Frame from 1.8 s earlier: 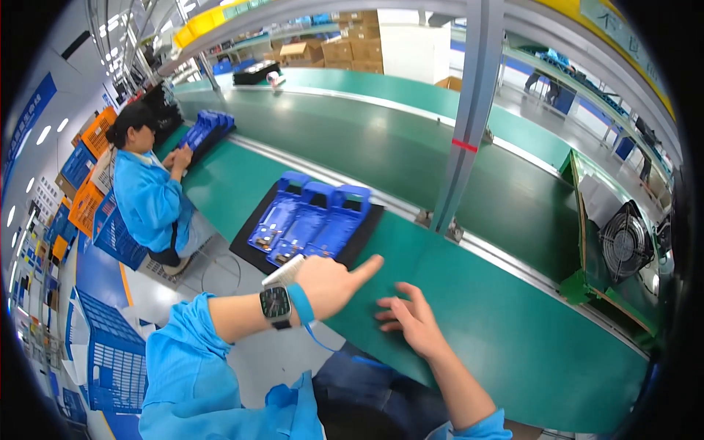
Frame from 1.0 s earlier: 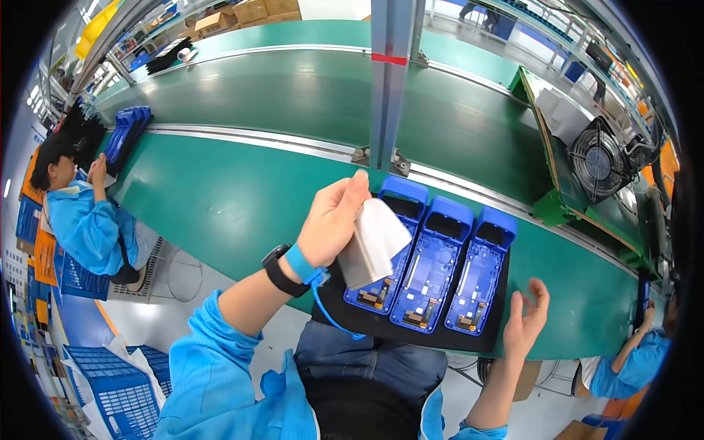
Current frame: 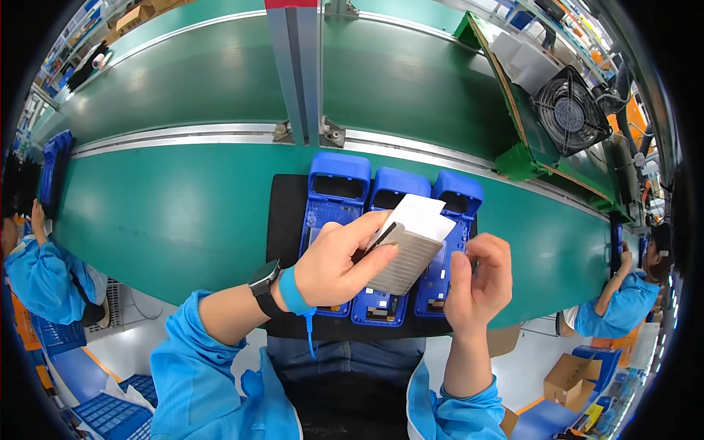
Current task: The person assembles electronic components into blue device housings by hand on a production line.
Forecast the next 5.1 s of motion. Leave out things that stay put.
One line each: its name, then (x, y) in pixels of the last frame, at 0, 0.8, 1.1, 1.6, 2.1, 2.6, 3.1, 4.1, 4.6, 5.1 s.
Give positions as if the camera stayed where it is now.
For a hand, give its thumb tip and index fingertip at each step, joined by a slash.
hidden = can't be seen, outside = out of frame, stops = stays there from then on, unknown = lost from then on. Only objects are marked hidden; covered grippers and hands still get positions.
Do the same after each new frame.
sheets of gray adhesive foam pads: (407, 244) (407, 255) (376, 198) (355, 201) (356, 206) (353, 216) (355, 222) (386, 236) (384, 235) (308, 204)
left hand: (394, 251)/(403, 218) (395, 268)/(408, 234) (361, 208)/(361, 175) (335, 196)/(340, 170) (330, 201)/(338, 171) (336, 205)/(345, 181) (341, 204)/(351, 179) (370, 238)/(377, 210) (375, 228)/(382, 208) (280, 189)/(290, 161)
right hand: (452, 255)/(468, 240) (412, 257)/(419, 254) (459, 269)/(459, 271) (445, 284)/(445, 282) (444, 285)/(443, 283) (454, 290)/(453, 289) (453, 295)/(453, 294) (431, 243)/(435, 238) (431, 238)/(432, 237) (398, 275)/(395, 273)

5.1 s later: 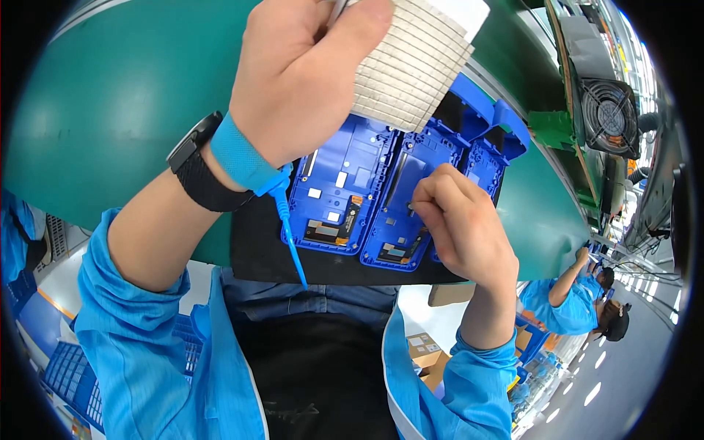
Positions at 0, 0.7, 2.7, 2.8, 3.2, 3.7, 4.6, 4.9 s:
sheets of gray adhesive foam pads: (412, 57) (424, 81) (420, 93) (432, 92) (449, 112) (457, 123) (391, 7) (388, 2)
left hand: (364, 8)/outside (433, 31)/(448, 8) (448, 42)/(446, 27) (458, 40)/(456, 23) (434, 94)/(441, 67) (451, 112)/(459, 78) outside outside
right hand: (423, 204)/(425, 202) (404, 224)/(407, 217) (415, 243)/(418, 236) (418, 242)/(421, 234) (497, 175)/(502, 171) (489, 139)/(495, 140) (346, 187)/(344, 186) (337, 193)/(335, 187)

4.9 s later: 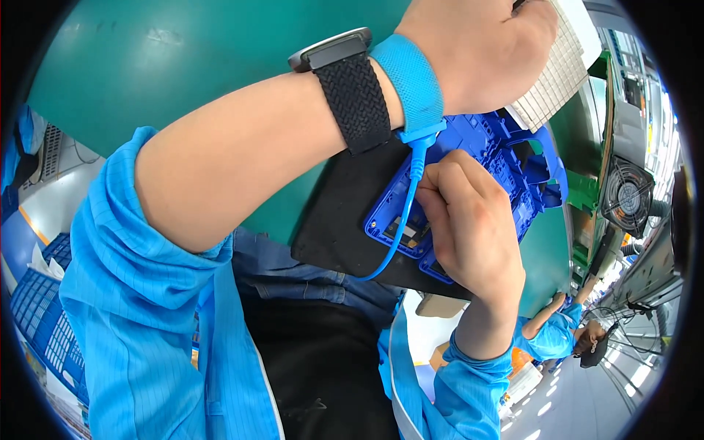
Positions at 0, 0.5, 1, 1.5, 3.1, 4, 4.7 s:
sheets of gray adhesive foam pads: (559, 68) (562, 72) (568, 82) (558, 75) hidden hidden (288, 220)
left hand: (554, 5)/(528, 8) (552, 12)/(526, 8) (570, 10)/(550, 22) (558, 9)/(534, 17) unknown
right hand: (423, 193)/(429, 188) (424, 196)/(432, 191) (439, 215)/(441, 214) (454, 227)/(470, 222) (501, 324)/(494, 306) (522, 328)/(518, 331) (448, 234)/(434, 185)

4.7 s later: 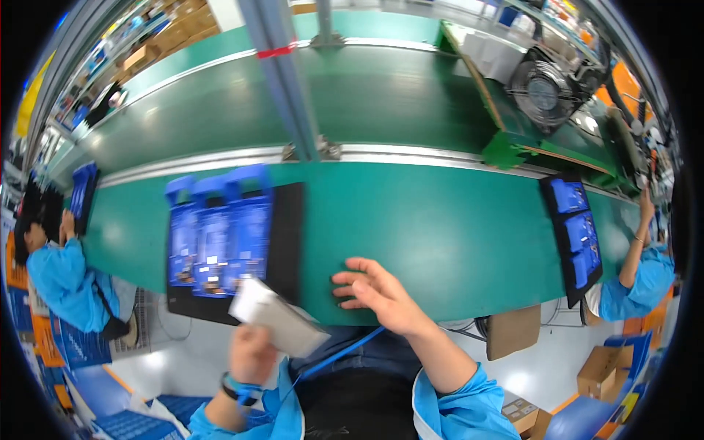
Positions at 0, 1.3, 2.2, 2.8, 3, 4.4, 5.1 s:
sheets of gray adhesive foam pads: (277, 317) (360, 178) (396, 249) (392, 254) (377, 218) (365, 205) (365, 208)
black foam tray of blue housings: (233, 244) (393, 255) (380, 259) stops
left hand: (261, 332)/(270, 323) (351, 158)/(361, 159) (390, 249)/(394, 227) (392, 253)/(396, 233) (365, 209)/(371, 196) (349, 189)/(355, 172) (348, 189)/(357, 175)
right hand: (352, 286)/(345, 264) (477, 271)/(492, 254) (425, 250)/(425, 247) (419, 253)/(419, 254) (443, 257)/(441, 257) (447, 273)/(445, 268) (447, 280)/(444, 277)

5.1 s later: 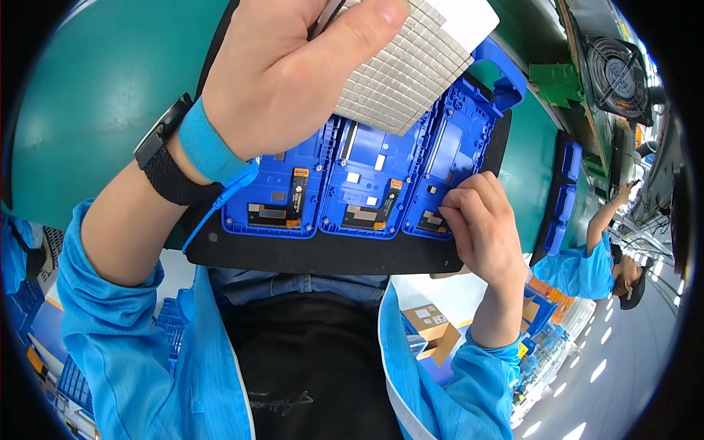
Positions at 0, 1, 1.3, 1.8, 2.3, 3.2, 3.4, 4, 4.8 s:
sheets of gray adhesive foam pads: (412, 57) (431, 102) (421, 90) outside outside outside outside (444, 83) outside
left hand: (401, 1)/outside (429, 108)/(435, 67) (420, 62)/(417, 52) unknown
right hand: (450, 207)/(453, 205) (455, 113)/(467, 102) (466, 131)/(475, 131) (381, 178)/(381, 173) (383, 176)/(384, 172) (402, 197)/(400, 190) (441, 185)/(453, 176) (459, 94)/(474, 83) (311, 161)/(304, 160)

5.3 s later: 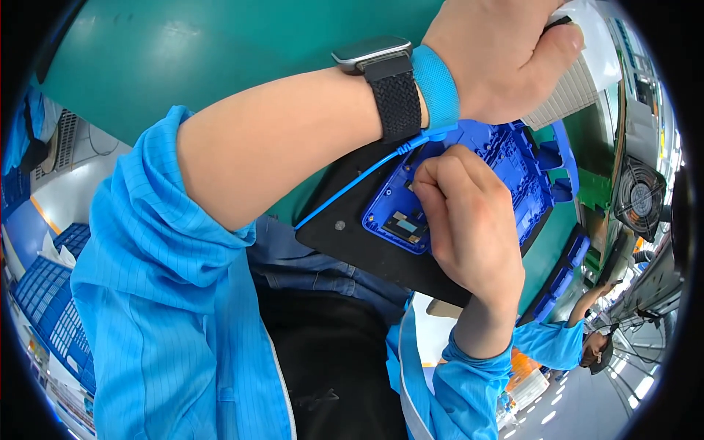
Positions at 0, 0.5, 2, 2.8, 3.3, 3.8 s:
sheets of gray adhesive foam pads: (574, 75) (575, 75) (496, 41) (396, 317) (86, 65) (100, 1)
black foam tray of blue housings: (445, 192) (445, 192) (445, 192) (509, 235) (518, 255) (523, 258)
left hand: (584, 26)/(555, 23) (585, 30)/(554, 27) outside (373, 291)/(400, 264) (50, 88)/(67, 59) unknown
right hand: (427, 187)/(430, 184) (431, 187)/(436, 185) (375, 336)/(389, 328) (448, 292)/(427, 268) (503, 315)/(495, 299) (501, 308)/(498, 292)

